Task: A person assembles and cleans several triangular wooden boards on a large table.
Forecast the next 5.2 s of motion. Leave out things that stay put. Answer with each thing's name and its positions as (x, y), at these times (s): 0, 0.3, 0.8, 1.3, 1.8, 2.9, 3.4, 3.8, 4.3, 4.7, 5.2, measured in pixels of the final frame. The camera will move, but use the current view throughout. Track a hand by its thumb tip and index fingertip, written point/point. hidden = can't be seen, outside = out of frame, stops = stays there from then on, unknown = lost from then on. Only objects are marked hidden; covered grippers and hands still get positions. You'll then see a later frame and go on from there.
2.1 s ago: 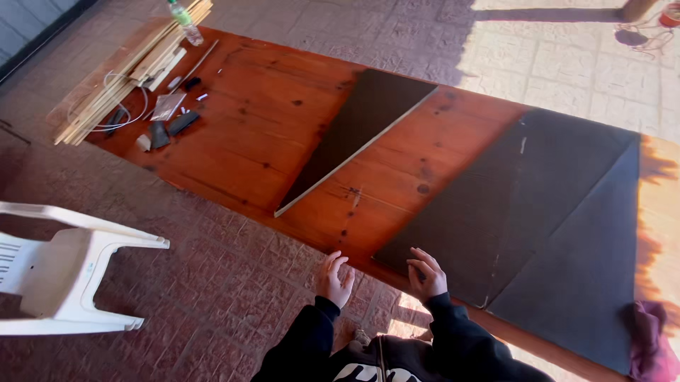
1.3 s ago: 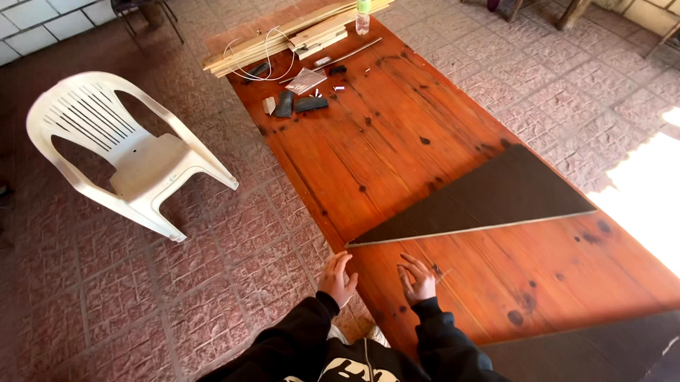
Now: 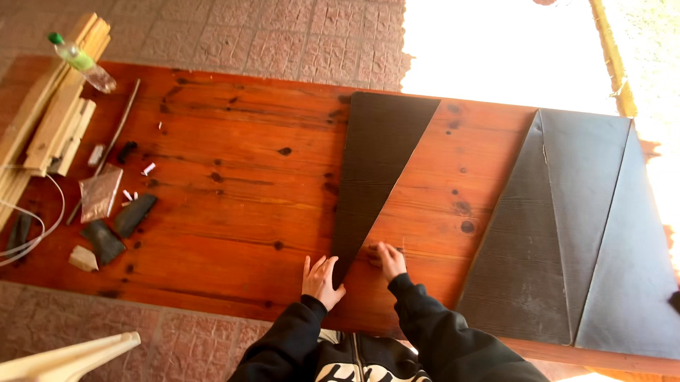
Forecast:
dark triangular wooden board: (376, 161) (384, 163) (371, 180) (365, 180) (376, 176) (456, 174) (468, 174) (470, 173) (472, 177) (478, 173) (478, 170)
left hand: (344, 289)/(338, 257) (362, 288)/(355, 263) (345, 246)/(327, 247) (329, 249)/(327, 252) (331, 234)/(315, 233) (438, 235)/(413, 235) (453, 239)/(428, 239) (453, 242)/(431, 242) (457, 253)/(433, 246) (458, 259)/(439, 248) (460, 255)/(443, 245)
right hand: (373, 247)/(372, 247) (393, 226)/(376, 231) (352, 245)/(354, 245) (351, 221)/(354, 214) (349, 212)/(362, 204) (453, 212)/(457, 201) (462, 219)/(465, 210) (465, 222)/(468, 213) (521, 245)/(521, 238) (479, 290)/(481, 274) (463, 312)/(477, 284)

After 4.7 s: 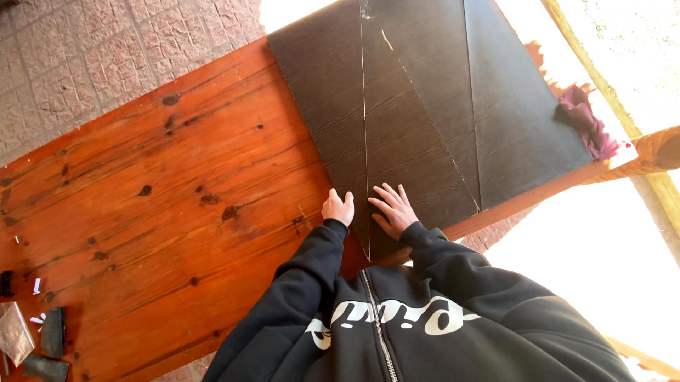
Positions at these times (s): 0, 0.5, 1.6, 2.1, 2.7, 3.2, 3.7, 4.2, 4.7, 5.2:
purple cleaning cloth: (583, 121) (583, 121) (583, 121) (583, 121) (583, 121) (583, 121) (583, 121) (583, 121) (588, 117) (567, 109)
left hand: (348, 193)/(334, 191) (349, 188)/(334, 186) (352, 196)/(337, 194) (361, 209)/(335, 192) (361, 210)/(336, 191) (333, 213)/(328, 203) (388, 203)/(376, 198) (506, 159)/(507, 153) (571, 129)/(568, 121) (595, 118)/(584, 106)
right hand: (373, 214)/(368, 199) (366, 243)/(366, 211) (365, 250)/(363, 211) (364, 249)/(360, 216) (366, 249)/(363, 217) (390, 234)/(386, 216) (506, 207)/(506, 189) (519, 189)/(522, 181) (595, 133)/(621, 115) (588, 123)/(604, 94)

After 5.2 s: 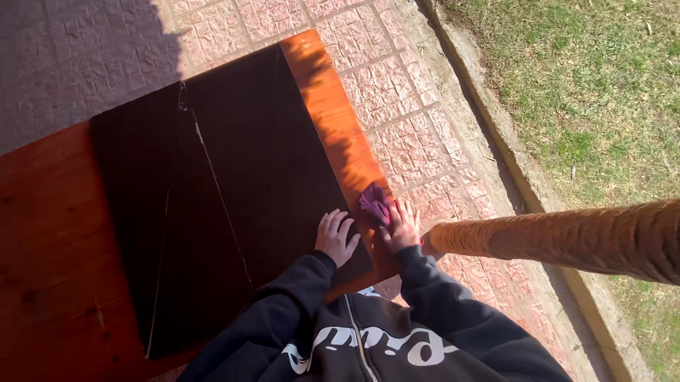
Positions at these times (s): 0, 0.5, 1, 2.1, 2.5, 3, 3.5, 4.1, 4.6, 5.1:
purple cleaning cloth: (377, 206) (377, 198) (378, 209) (184, 325) (186, 306) (198, 309) (175, 316) (165, 296) (165, 266) (172, 267)
left hand: (360, 234)/(353, 221) (326, 249)/(319, 241) (233, 313)/(224, 306) (142, 370)/(131, 365) (144, 357)/(141, 342) (147, 353)/(146, 340) (143, 355)/(139, 344) (132, 337)/(127, 325) (132, 323)/(121, 298) (129, 326)/(123, 298)
right hand: (378, 229)/(389, 203) (381, 219)/(382, 198) (363, 225)/(373, 213) (175, 354)/(142, 348) (169, 331)/(149, 326) (176, 338)/(154, 329) (150, 349)/(131, 340) (137, 324)/(118, 311) (134, 291)/(120, 275) (143, 292)/(126, 280)

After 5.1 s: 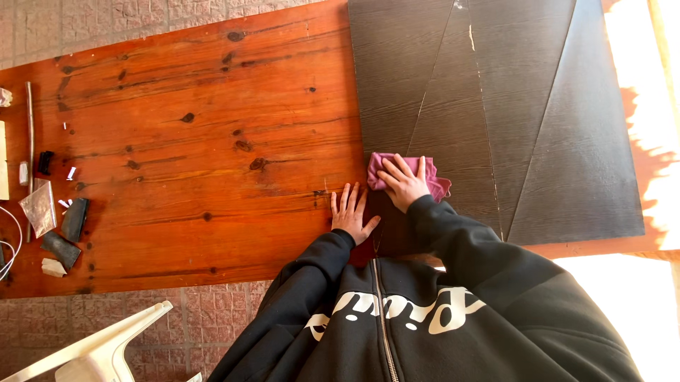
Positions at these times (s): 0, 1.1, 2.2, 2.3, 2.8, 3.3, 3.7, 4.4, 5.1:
purple cleaning cloth: (405, 175) (393, 179) (417, 159) (410, 154) (399, 174) (394, 147) (401, 159) (392, 164) (397, 154)
left hand: (380, 218)/(367, 191) (380, 217)/(365, 192) (380, 217)/(366, 193) (380, 217)/(366, 193) (381, 217)/(366, 191) (379, 217)/(366, 191) (379, 218)/(366, 191) (379, 218)/(366, 192) (373, 169)/(352, 143)
right hand: (384, 190)/(376, 173) (376, 185)/(367, 173) (396, 167)/(393, 149) (389, 162)/(387, 145) (381, 188)/(372, 170) (372, 156)/(369, 138) (380, 171)/(373, 153) (372, 176)/(366, 158) (378, 164)/(370, 148)

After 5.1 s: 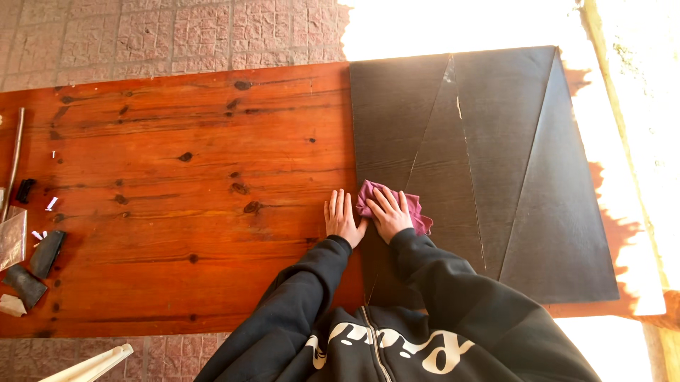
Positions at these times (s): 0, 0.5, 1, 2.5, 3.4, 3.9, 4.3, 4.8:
purple cleaning cloth: (391, 207) (385, 190) (397, 192) (388, 192) (403, 166) (398, 176) (390, 161) (385, 182)
right hand: (372, 215)/(366, 200) (367, 195)/(363, 179) (377, 198)/(373, 183) (370, 203)/(363, 188) (383, 172)/(381, 156) (376, 182)/(374, 166) (369, 163)/(371, 148) (365, 195)/(359, 179)

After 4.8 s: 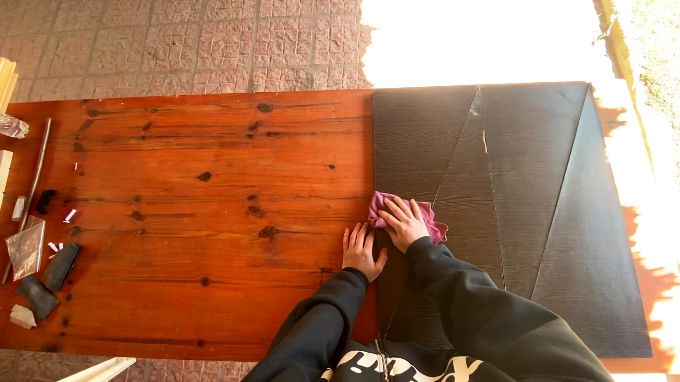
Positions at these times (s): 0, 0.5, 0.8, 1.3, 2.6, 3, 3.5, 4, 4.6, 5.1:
purple cleaning cloth: (405, 216) (406, 205) (419, 215) (417, 202) (431, 188) (429, 200) (416, 180) (426, 189) (426, 195) (434, 188)
right hand: (384, 228)/(378, 211) (386, 211)/(382, 195) (398, 226)/(394, 209) (398, 213)/(394, 197) (410, 192)/(410, 177) (407, 209)/(404, 193) (395, 191)/(392, 175) (405, 201)/(399, 185) (405, 206)/(401, 190) (413, 196)/(411, 180)

